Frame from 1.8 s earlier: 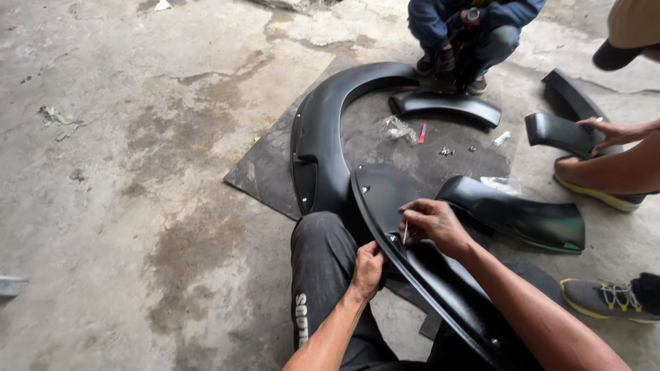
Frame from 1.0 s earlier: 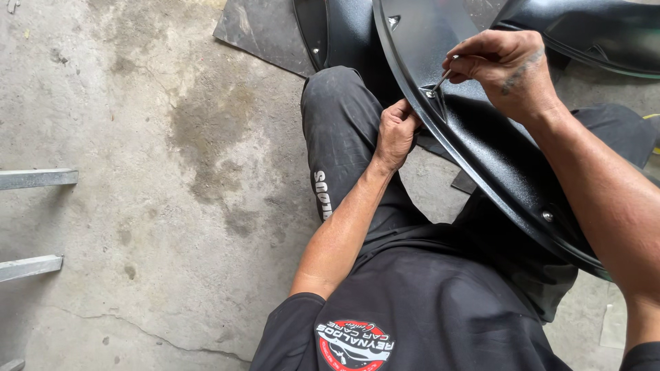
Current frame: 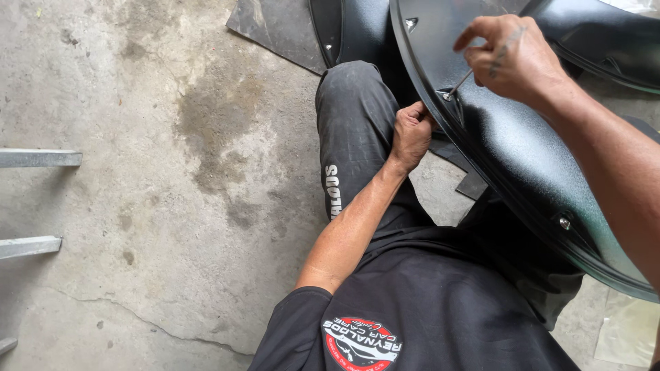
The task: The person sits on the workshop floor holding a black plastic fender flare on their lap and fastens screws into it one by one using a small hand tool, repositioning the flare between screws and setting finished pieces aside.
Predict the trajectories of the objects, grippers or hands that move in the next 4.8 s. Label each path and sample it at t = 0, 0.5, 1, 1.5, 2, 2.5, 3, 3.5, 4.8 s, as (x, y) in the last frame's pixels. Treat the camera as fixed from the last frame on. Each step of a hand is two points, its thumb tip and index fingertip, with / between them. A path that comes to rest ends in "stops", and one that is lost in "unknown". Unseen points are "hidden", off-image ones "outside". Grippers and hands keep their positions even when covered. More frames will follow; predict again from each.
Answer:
right hand: (475, 48)/(462, 41) (476, 68)/(464, 60) (474, 61)/(472, 66) (487, 71)/(461, 71) (463, 64)/(461, 65) (455, 55)/(444, 45) (476, 64)/(461, 58) (476, 69)/(466, 67) (475, 59)/(466, 71)

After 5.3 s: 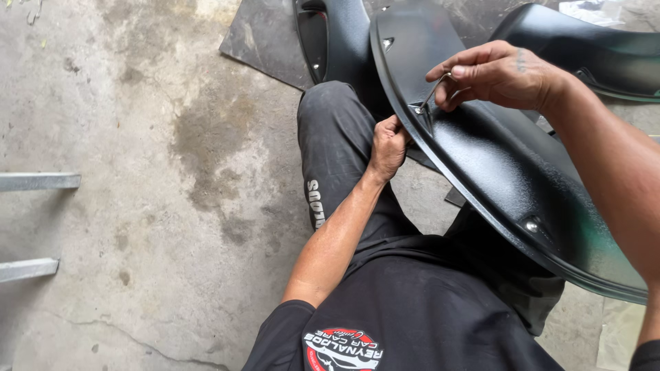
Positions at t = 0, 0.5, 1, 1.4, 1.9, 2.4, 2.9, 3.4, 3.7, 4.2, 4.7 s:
black plastic fender flare: (505, 165) (508, 168) (508, 170) (512, 165) (511, 158) (510, 155) (510, 157) (518, 161) (520, 165) (522, 154) (522, 156)
small metal hex key: (433, 90) (440, 82) (440, 84) (445, 81) (438, 82) (434, 83) (436, 78) (465, 63) (459, 71) (445, 90) (441, 92)
black-handled pliers: hidden (409, 153) (413, 153) (415, 150) (415, 148) (412, 146) (416, 143) (422, 144) (419, 148) (413, 152) (413, 152)
silver screw: (418, 110) (426, 102) (429, 102) (432, 100) (429, 97) (428, 96) (429, 93) (433, 96) stops
left hand: (416, 115)/(424, 121) (417, 114)/(425, 117) (420, 113)/(427, 115) (422, 112)/(430, 113) (426, 108)/(430, 115) (423, 105)/(429, 114) (424, 103)/(433, 108) (431, 106)/(436, 110) (427, 108)/(436, 111) (433, 108)/(439, 110) (431, 108)/(436, 118)
right hand: (452, 71)/(432, 77) (458, 63)/(439, 68) (449, 69)/(438, 69) (458, 80)/(444, 64) (450, 72)/(444, 62) (434, 56)/(441, 63) (432, 50)/(437, 66) (467, 33)/(459, 55) (457, 47)/(449, 59) (455, 92)/(448, 84) (450, 93)/(444, 87)

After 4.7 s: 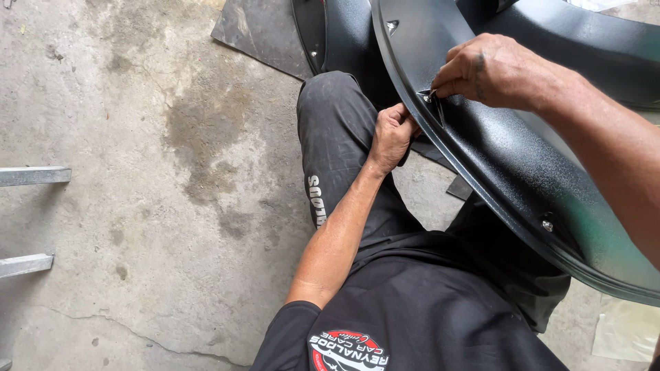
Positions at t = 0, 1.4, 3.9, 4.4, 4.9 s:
black plastic fender flare: (518, 160) (535, 140) (428, 13) (545, 118) (550, 129)
small metal hex key: (433, 92) (448, 47) hidden hidden (461, 33)
silver screw: (427, 98) (442, 52) hidden (448, 47) (452, 43)
left hand: (422, 108)/(428, 118) (442, 61)/(441, 76) (447, 40)/(448, 24) (440, 56)/(452, 53) (442, 58)/(456, 58)
right hand: (443, 92)/(436, 85) (453, 43)/(458, 49) unknown

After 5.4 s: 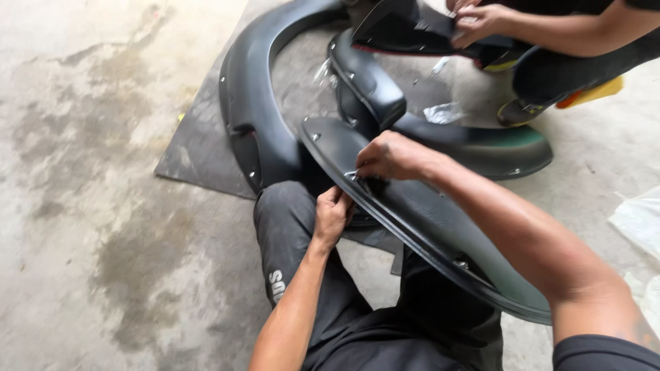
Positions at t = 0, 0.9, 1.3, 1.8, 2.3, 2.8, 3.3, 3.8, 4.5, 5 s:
small metal hex key: (356, 172) (369, 164) (375, 160) (364, 170) (364, 168) (361, 170) (363, 167) (362, 179) (359, 184) hidden
right hand: (363, 175)/(359, 169) (355, 179)/(360, 176) (371, 148)/(372, 152) (372, 153)/(371, 155) (368, 152)/(368, 156) (364, 153)/(364, 153) (366, 166)/(367, 161) (366, 178)/(365, 171) (363, 180)/(364, 175) (374, 182)/(356, 180)

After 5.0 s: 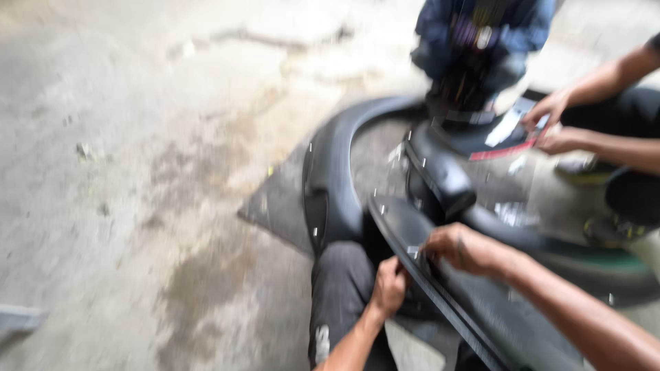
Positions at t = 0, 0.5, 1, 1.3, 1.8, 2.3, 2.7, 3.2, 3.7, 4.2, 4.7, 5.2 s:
black plastic fender flare: (500, 319) (486, 301) (492, 298) (497, 303) (472, 286) (421, 241) (503, 334) stops
small metal hex key: hidden hidden hidden hidden hidden hidden (421, 271) (439, 276) (439, 265) (430, 267) (428, 268) (429, 272)
silver screw: (415, 254) (426, 257) (430, 257) (432, 258) (430, 259) (422, 263) (415, 266) (422, 268) stops
left hand: (408, 265)/(416, 266) (421, 262)/(425, 271) (427, 264)/(431, 270) (429, 264)/(435, 270) (428, 261)/(432, 253) (426, 253)/(425, 243) (413, 280)/(416, 279) (423, 281)/(425, 273) (424, 281)/(427, 274) (425, 282)/(429, 279) (425, 282)/(428, 274) (422, 280)/(428, 280)
right hand: (440, 259)/(422, 253) (449, 269)/(429, 252) (449, 267)/(435, 250) (448, 267)/(436, 251) (440, 265)/(444, 257) (436, 261)/(442, 258) (433, 274)/(439, 271) (445, 269)/(426, 263) (442, 264)/(437, 257) (435, 264)/(432, 259) (433, 267)/(433, 264) (429, 264)/(425, 257)

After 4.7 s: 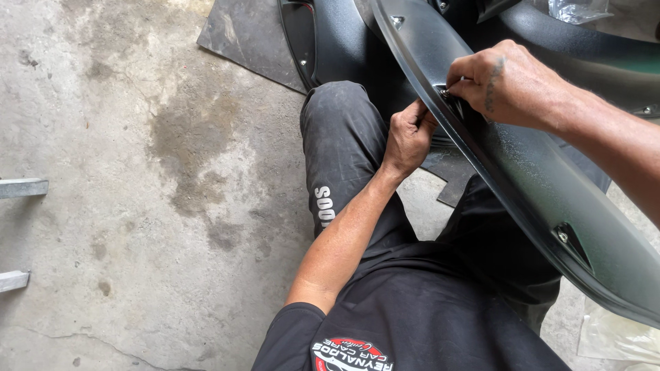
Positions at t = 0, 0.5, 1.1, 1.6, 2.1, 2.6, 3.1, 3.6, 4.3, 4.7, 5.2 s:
black plastic fender flare: (536, 165) (534, 166) (536, 167) (532, 172) (532, 182) (542, 172) (517, 172) (520, 169) (494, 86) (454, 83) (429, 118)
small metal hex key: (449, 90) (449, 96) (451, 89) (448, 93) (453, 91) (458, 88) (496, 75) (489, 82) (538, 91) hidden hidden
black-handled pliers: hidden hidden hidden hidden hidden (418, 165) (413, 167) (426, 168) (416, 131) hidden hidden
silver screw: (442, 92) (442, 94) (443, 94) (443, 96) (446, 94) (449, 92) (436, 103) (447, 88) (398, 19) hidden hidden
left hand: (441, 109)/(446, 98) (439, 108)/(446, 106) (438, 109)/(445, 107) (433, 110)/(439, 105) (436, 109)/(437, 105) (434, 100)/(446, 105) (424, 106)/(431, 120) (433, 104)/(452, 110) (413, 116)/(438, 115) (433, 152)/(440, 161) (402, 204)/(410, 211)
right hand: (456, 87)/(456, 84) (452, 84)/(447, 74) (461, 87)/(455, 77) (455, 85)/(462, 83) unknown

